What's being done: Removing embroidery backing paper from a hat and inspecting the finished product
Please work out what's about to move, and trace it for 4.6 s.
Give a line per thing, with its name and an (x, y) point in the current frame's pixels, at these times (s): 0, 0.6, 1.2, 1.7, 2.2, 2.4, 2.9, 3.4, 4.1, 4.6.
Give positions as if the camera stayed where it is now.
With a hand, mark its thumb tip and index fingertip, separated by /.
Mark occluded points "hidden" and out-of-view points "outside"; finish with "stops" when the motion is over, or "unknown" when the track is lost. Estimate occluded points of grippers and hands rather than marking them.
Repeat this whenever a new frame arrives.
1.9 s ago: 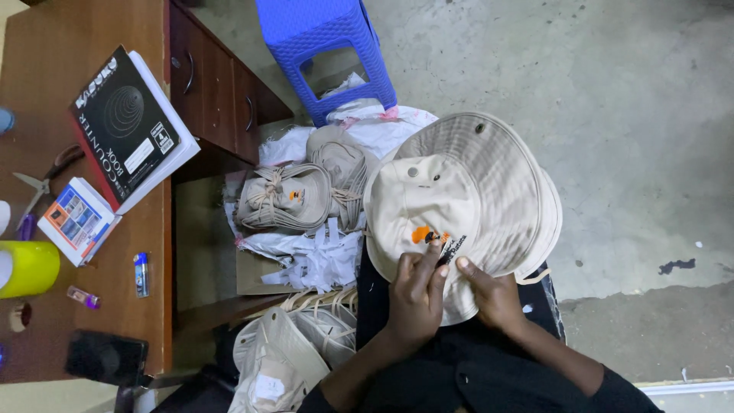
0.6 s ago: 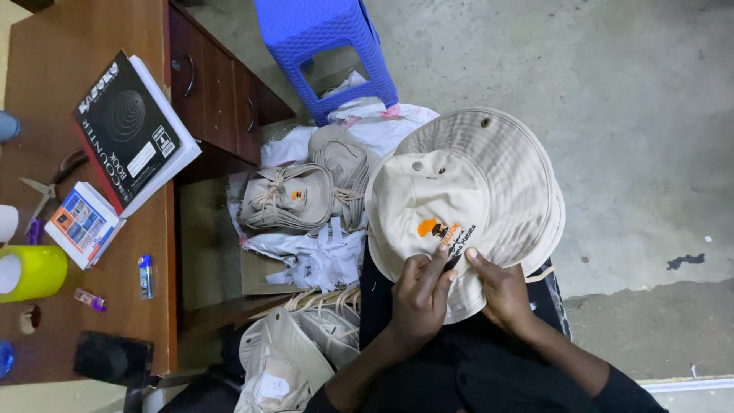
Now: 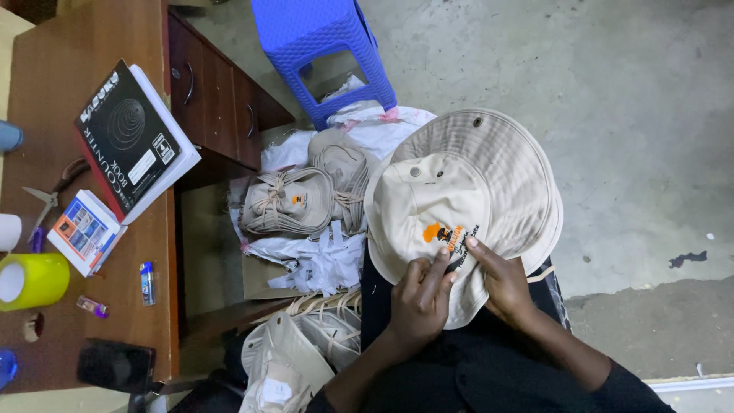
beige bucket hat with orange logo: (461, 211) (456, 215) (454, 212) (453, 211) (454, 213) (451, 211) (444, 210) (468, 182) (474, 232) (469, 240)
small black thread snips: (453, 265) (443, 268) (426, 259) (436, 255) (432, 252) (434, 253) (430, 248) (362, 193) hidden hidden
left hand: (452, 275)/(446, 250) (445, 276)/(435, 254) (424, 268)/(426, 244) (440, 264)/(434, 245) (434, 261)/(426, 238) (437, 262)/(429, 240) (433, 258)/(425, 235) (358, 209)/(380, 215) (436, 196)/(422, 213) (417, 207)/(419, 210)
right hand: (469, 242)/(460, 225) (471, 244)/(457, 237) (467, 250)/(466, 231) (464, 252)/(463, 232) (467, 255)/(468, 232) (457, 255)/(453, 233) (456, 252)/(450, 230) (506, 191)/(491, 177) (490, 245)/(486, 241) (474, 242)/(477, 245)

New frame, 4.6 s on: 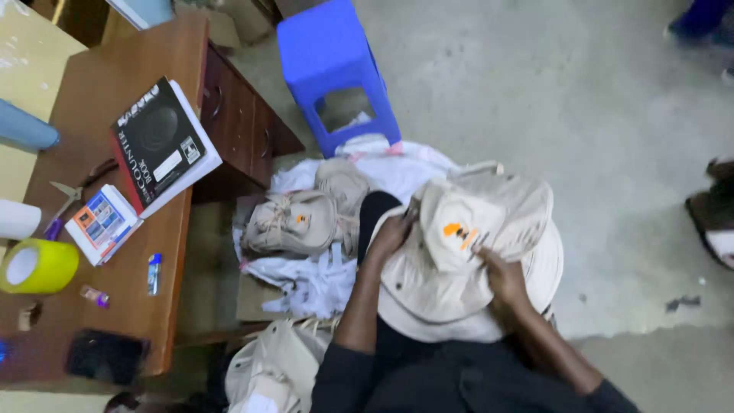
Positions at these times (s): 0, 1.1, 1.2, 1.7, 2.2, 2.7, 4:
left hand: (417, 210)/(419, 216) (434, 259)/(434, 244) (431, 259)/(433, 245) (431, 258)/(433, 245) (431, 254)/(434, 241) (432, 254)/(434, 243) (437, 259)/(437, 249)
right hand: (468, 238)/(471, 243) (453, 264)/(455, 245) (456, 265)/(458, 246) (454, 261)/(458, 246) (450, 253)/(454, 239) (450, 254)/(453, 242) (457, 265)/(464, 248)

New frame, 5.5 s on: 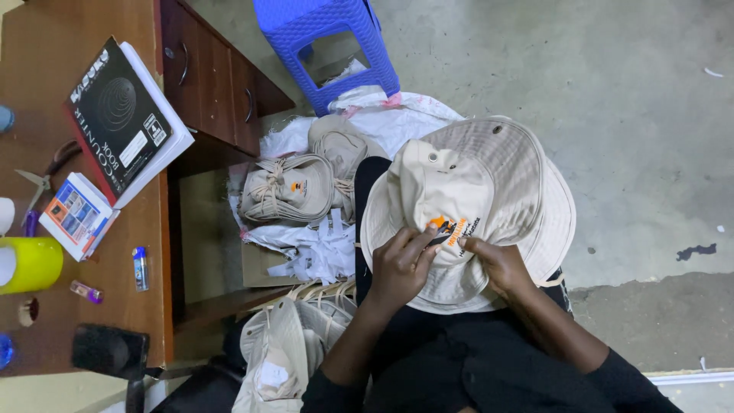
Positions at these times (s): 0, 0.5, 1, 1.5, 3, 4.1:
small black thread snips: (438, 239) (438, 238) (441, 240) (439, 232) (430, 228) (425, 231)
left hand: (440, 246)/(436, 230) (439, 244)/(438, 228) (439, 248)/(440, 237) (440, 240)/(438, 224) (426, 234)/(439, 227) (432, 238)/(436, 236)

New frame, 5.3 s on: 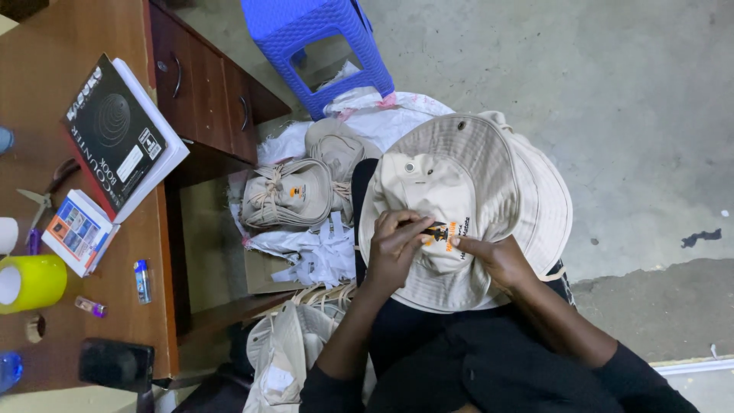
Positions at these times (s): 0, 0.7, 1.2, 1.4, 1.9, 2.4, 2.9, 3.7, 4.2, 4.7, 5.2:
right hand: (443, 245)/(448, 218) (448, 244)/(454, 216) (450, 240)/(456, 209) (450, 232)/(456, 206) (454, 229)/(462, 202) (452, 232)/(459, 205) (448, 232)/(454, 204) (449, 235)/(449, 210) (461, 232)/(466, 208) (451, 237)/(449, 213) (459, 235)/(457, 211)

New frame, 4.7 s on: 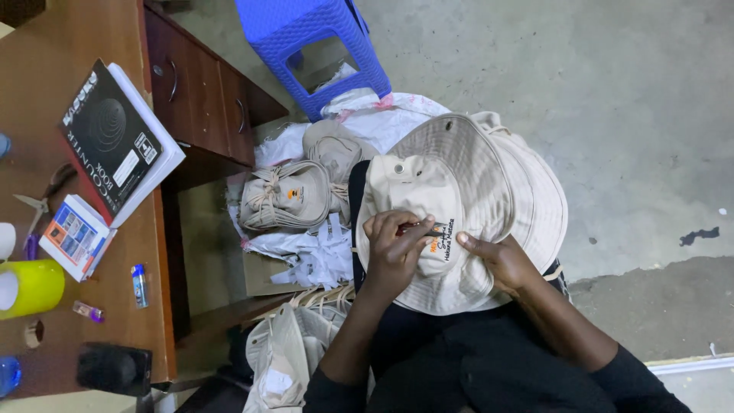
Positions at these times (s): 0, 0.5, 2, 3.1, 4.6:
small black thread snips: (424, 232) (424, 229) (429, 231) (434, 239) (399, 222)
left hand: (433, 237)/(433, 219) (434, 236)/(436, 217) (436, 236)/(438, 222) (440, 246)/(445, 232) (395, 229)/(396, 211)
right hand: (449, 239)/(446, 215) (456, 237)/(454, 212) (456, 233)/(463, 202) (453, 229)/(466, 201) (451, 246)/(456, 214)

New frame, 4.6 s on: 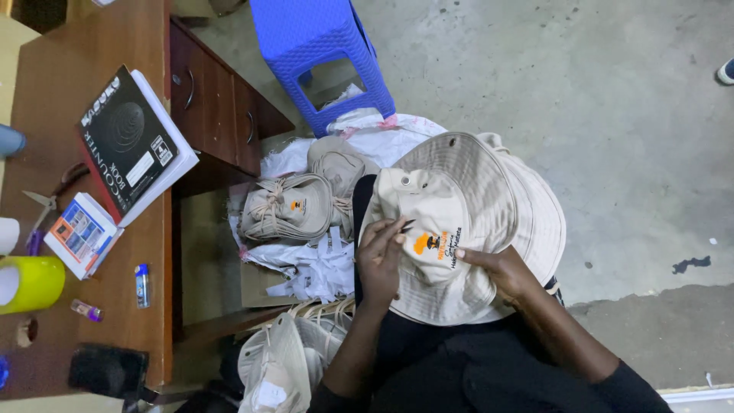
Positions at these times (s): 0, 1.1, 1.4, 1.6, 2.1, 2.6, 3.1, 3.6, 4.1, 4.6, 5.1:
beige bucket hat with orange logo: (442, 226) (442, 225) (437, 227) (436, 222) (436, 229) (426, 217) (455, 159) (437, 200) (432, 200) (427, 203) (431, 207)
small black thread snips: (404, 227) (379, 226) (379, 233) (449, 280) hidden hidden hidden hidden hidden hidden (417, 245)
left hand: (400, 233)/(401, 217) (368, 218)/(371, 192) (371, 227)/(372, 198) (454, 280)/(467, 243) (421, 252)/(425, 217) (390, 225)/(386, 197) (372, 244)/(371, 214) (393, 251)/(405, 233) (416, 213)/(415, 196) (416, 248)/(412, 243) (412, 229)/(420, 220)
right hand: (452, 254)/(457, 225) (445, 258)/(441, 231) (441, 260)/(437, 237) (449, 257)/(444, 263) (446, 255)/(445, 232) (442, 249)/(434, 224) (453, 192)/(462, 168) (431, 268)/(425, 252) (448, 248)/(435, 239) (452, 231)/(451, 198) (451, 220)/(440, 204)

